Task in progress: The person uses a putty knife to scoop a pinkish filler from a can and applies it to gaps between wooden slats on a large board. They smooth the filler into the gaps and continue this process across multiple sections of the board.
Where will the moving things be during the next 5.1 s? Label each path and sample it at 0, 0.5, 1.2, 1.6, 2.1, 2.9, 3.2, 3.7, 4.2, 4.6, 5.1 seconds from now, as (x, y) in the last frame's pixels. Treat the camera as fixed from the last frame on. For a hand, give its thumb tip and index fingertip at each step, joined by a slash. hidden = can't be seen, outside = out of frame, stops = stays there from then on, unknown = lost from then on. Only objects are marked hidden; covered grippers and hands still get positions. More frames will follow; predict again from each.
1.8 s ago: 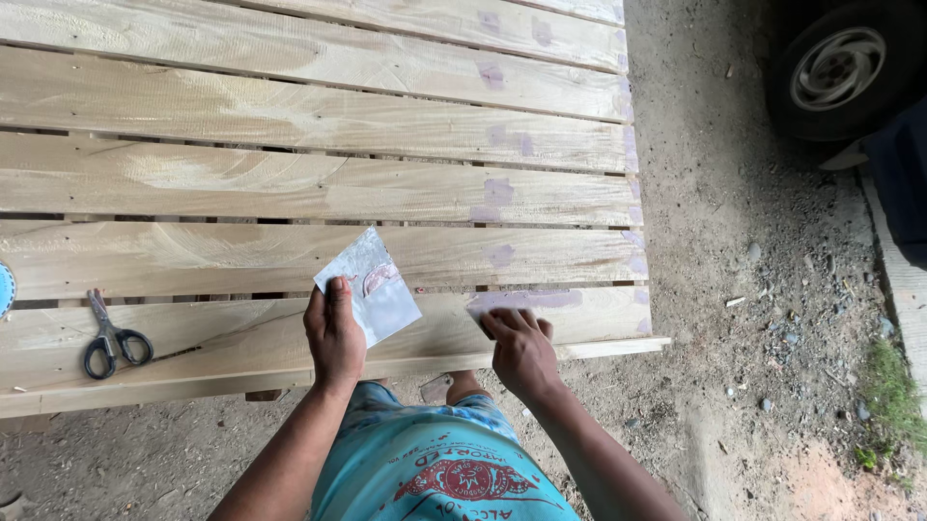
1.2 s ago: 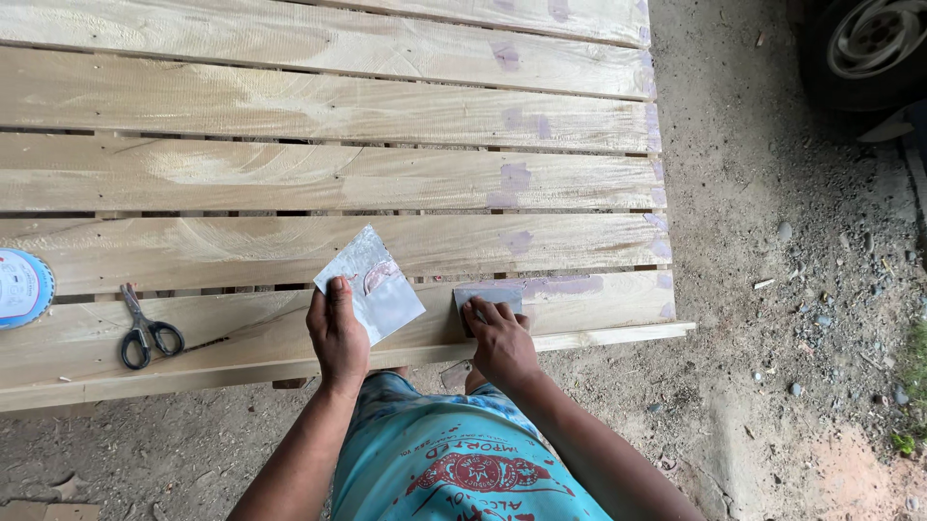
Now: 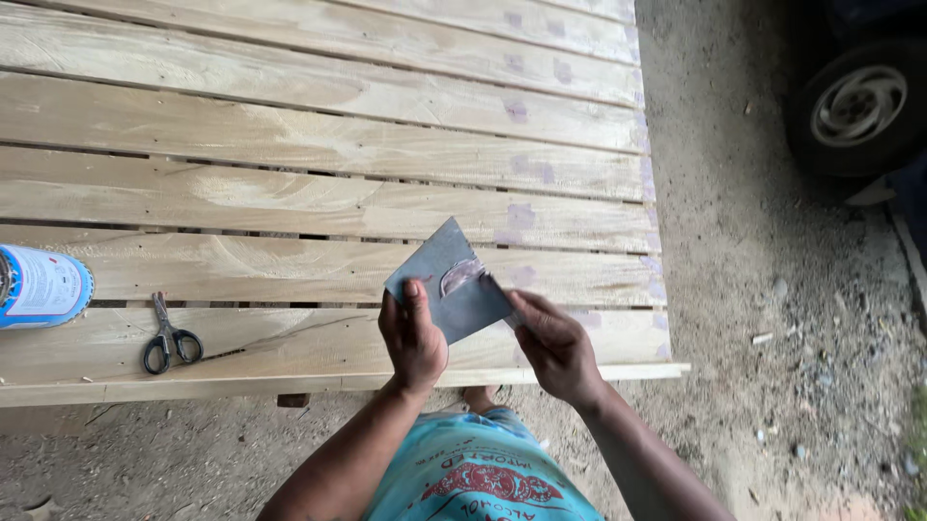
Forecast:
large square metal putty blade: (450, 282) (376, 337) (542, 349) (571, 352) (417, 443) (534, 469) (551, 463) (555, 508) (569, 440) (602, 415) (614, 400)
small metal putty scraper: (510, 311) (459, 297) (634, 291) (652, 298) (498, 315) (541, 311) (586, 322) (460, 305) (611, 332) (640, 361) (647, 373)
left hand: (409, 284)/(426, 283) (334, 362)/(343, 339) (528, 382)/(521, 366) (560, 366)/(551, 352) (403, 483)/(403, 462) (530, 502)/(522, 482) (544, 491)/(541, 473) outside/(544, 520) (563, 478)/(549, 453) (598, 449)/(588, 425) (587, 408)/(590, 402)
right hand: (525, 330)/(508, 299) (481, 312)/(456, 323) (652, 296)/(642, 278) (674, 310)/(654, 331) (503, 304)/(483, 331) (559, 312)/(543, 328) (598, 315)/(586, 335) (471, 297)/(464, 315) (620, 324)/(611, 343) (653, 361)/(642, 379) (664, 373)/(666, 401)

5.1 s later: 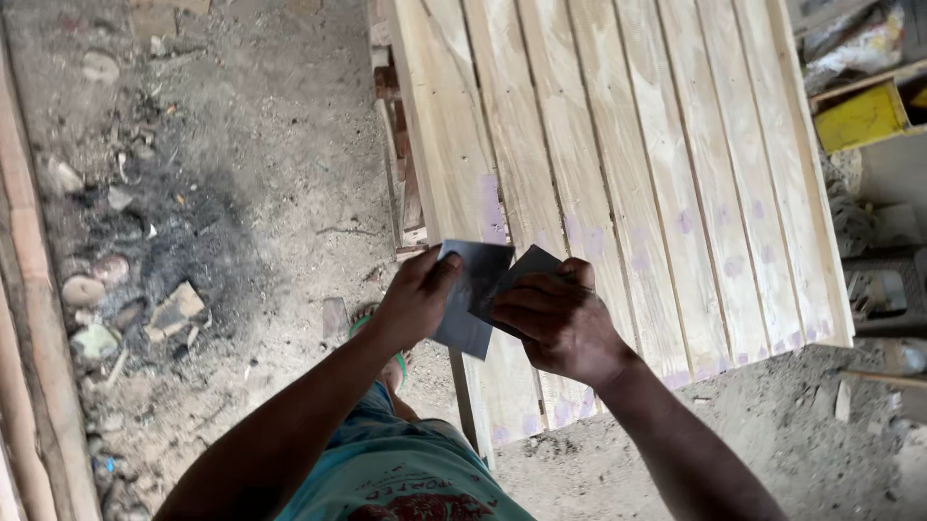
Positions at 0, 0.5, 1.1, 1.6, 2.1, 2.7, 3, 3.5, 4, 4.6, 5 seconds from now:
large square metal putty blade: (466, 297) (379, 277) (385, 302) (379, 310) (376, 329) (390, 309) (379, 308) (360, 306) (368, 315) (376, 329) (437, 311)
small metal putty scraper: (521, 287) (503, 234) (520, 291) (530, 350) (490, 177) (536, 292) (520, 202) (515, 199) (525, 249) (540, 297) (551, 321)
left hand: (454, 260)/(457, 275) (348, 264)/(365, 262) (358, 287)/(373, 293) (353, 298)/(368, 303) (347, 315)/(362, 327) (364, 297)/(379, 302) (349, 296)/(368, 297) (330, 298)/(348, 298) (339, 304)/(355, 304) (346, 317)/(363, 313) (405, 305)/(417, 311)
right hand: (524, 313)/(496, 318) (519, 245)/(497, 236) (524, 311)/(504, 295) (537, 368)/(516, 355) (503, 183)/(479, 183) (544, 290)/(533, 270) (530, 192)/(523, 177) (522, 191)/(508, 176) (531, 244)/(518, 228) (540, 293)/(526, 279) (566, 336)/(570, 315)

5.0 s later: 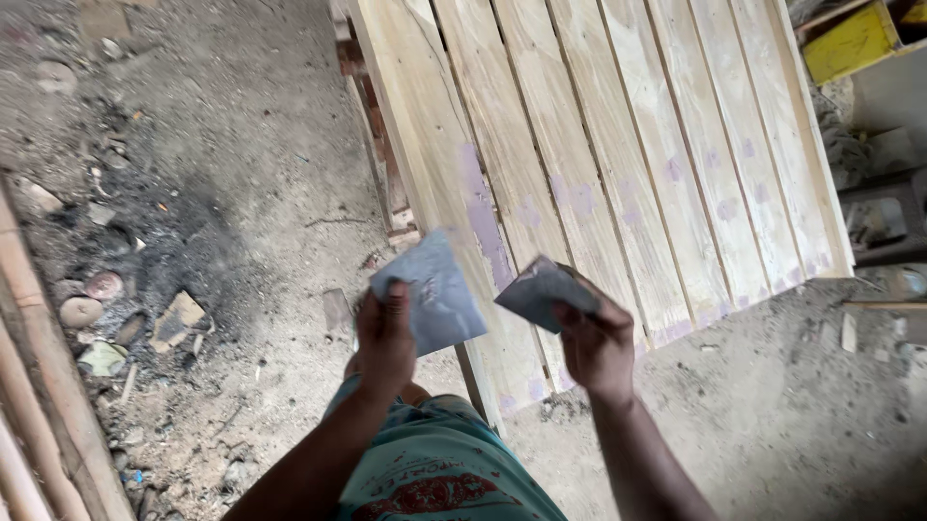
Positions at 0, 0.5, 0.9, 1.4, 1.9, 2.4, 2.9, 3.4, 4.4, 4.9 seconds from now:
large square metal putty blade: (429, 294) (447, 277) (426, 259) (372, 304) (418, 310) (461, 319) (463, 288) (358, 286) (304, 211) (172, 135)
small metal putty scraper: (543, 294) (544, 306) (538, 292) (525, 266) (530, 319) (515, 293) (487, 314) (500, 233) (425, 252) (193, 131)
left hand: (396, 290)/(409, 296) (419, 268)/(433, 265) (395, 251)/(412, 255) (342, 299)/(359, 295) (386, 302)/(403, 298) (444, 299)/(451, 317) (444, 279)/(454, 273) (327, 284)/(349, 284) (251, 220)/(259, 214) (154, 133)/(180, 113)
right hand: (560, 308)/(561, 285) (554, 329)/(534, 305) (539, 291)/(513, 295) (528, 286)/(508, 273) (541, 330)/(521, 318) (518, 295)/(500, 291) (490, 325)/(475, 323) (494, 247)/(471, 237) (417, 293)/(405, 262) (202, 30)/(210, 6)

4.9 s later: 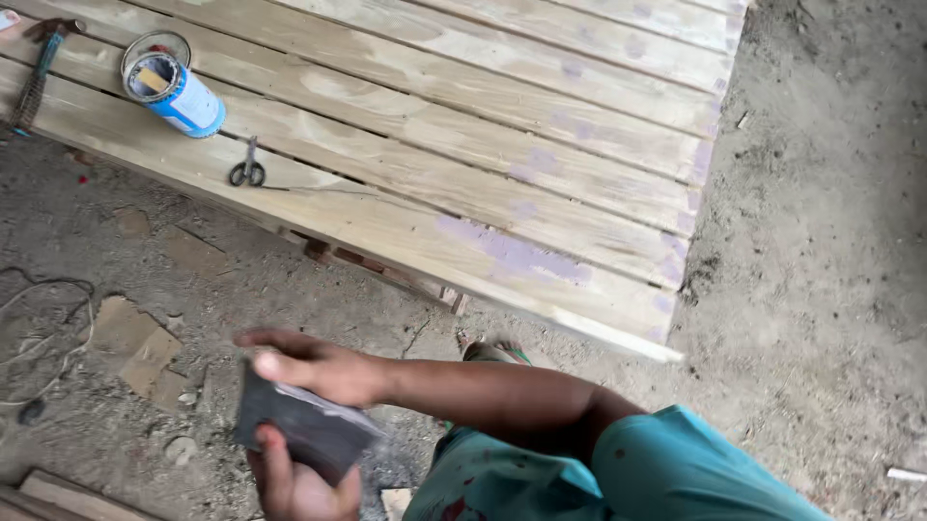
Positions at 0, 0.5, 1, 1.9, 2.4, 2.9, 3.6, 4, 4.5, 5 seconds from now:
large square metal putty blade: (304, 417) (190, 262) (8, 143) (126, 9) (120, 10) (139, 17) (135, 8) (147, 14) (152, 16) (77, 35)
small metal putty scraper: (322, 405) (228, 226) (181, 109) (134, 78) (152, 75) (220, 46) (150, 60) (207, 75) (152, 93) (183, 88)
flat wooden stirring stick: (152, 80) (152, 80) (136, 65) (111, 46) (129, 47) (125, 31) (109, 30) (160, 56) (135, 47) (156, 40)
left hand: (299, 427)/(293, 401) (126, 269)/(153, 250) outside/(8, 157) (100, 20)/(132, 22) (93, 22)/(120, 22) (107, 22)/(127, 24) (112, 18)/(127, 12) (130, 30)/(151, 42) (140, 36)/(154, 52) (41, 37)/(74, 42)
right hand: (277, 355)/(255, 334) (216, 229)/(224, 237) (153, 89)/(149, 59) (138, 57)/(134, 46) (147, 62)/(138, 51) (166, 74)/(137, 44) (144, 40)/(128, 35) (172, 43)/(184, 54) (159, 49)/(151, 56) (193, 30)/(193, 43)

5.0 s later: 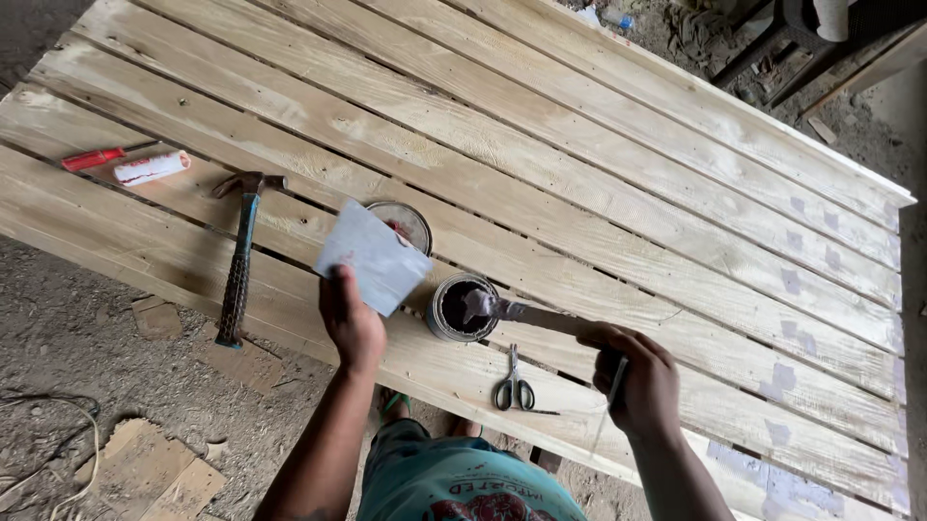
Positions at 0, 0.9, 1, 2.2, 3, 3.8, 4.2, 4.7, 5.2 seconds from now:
large square metal putty blade: (372, 258) (463, 298) (450, 290) (414, 284) (435, 256) (470, 298) (455, 282) (362, 274) (320, 311)
small metal putty scraper: (610, 401) (650, 410) (656, 423) (643, 365) (524, 364) (657, 398) (643, 417) (555, 377) (561, 292)
flat wooden stirring stick: (547, 320) (564, 335) (569, 347) (557, 302) (489, 309) (572, 302) (558, 329) (493, 314) (473, 308)
left hand: (343, 269)/(353, 258) (433, 288)/(457, 276) (424, 281)/(447, 268) (377, 280)/(402, 260) (401, 259)/(408, 243) (432, 290)/(457, 276) (424, 281)/(443, 267) (323, 280)/(346, 258) (281, 315)/(302, 295)
right hand: (617, 327)/(590, 325) (653, 371)/(634, 364) (664, 377)/(650, 375) (653, 294)/(631, 296) (520, 302)/(510, 307) (655, 322)/(640, 316) (644, 369)/(632, 357) (528, 321)/(526, 313) (575, 264)/(558, 273)

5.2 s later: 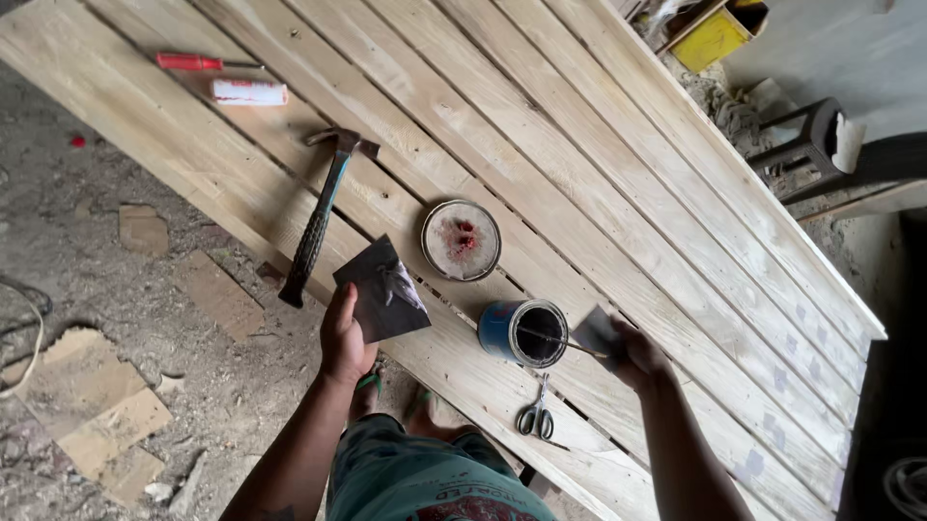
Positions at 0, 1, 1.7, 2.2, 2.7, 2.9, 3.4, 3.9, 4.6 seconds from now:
large square metal putty blade: (381, 291) (375, 293) (443, 290) (495, 324) (499, 341) (505, 342) (591, 391) outside outside
small metal putty scraper: (597, 334) (488, 242) (540, 292) (602, 348) (641, 387) (656, 414) (753, 517) outside outside
left hand: (346, 285)/(365, 269) (340, 297)/(356, 277) (416, 315)/(415, 286) (476, 359)/(471, 323) (482, 382)/(481, 354) (489, 382)/(487, 356) (571, 437)/(575, 398) outside outside
right hand: (619, 314)/(598, 316) (489, 248)/(486, 245) (568, 311)/(555, 294) (609, 388)/(610, 354) (634, 429)/(646, 405) (650, 442)/(653, 419) outside outside outside

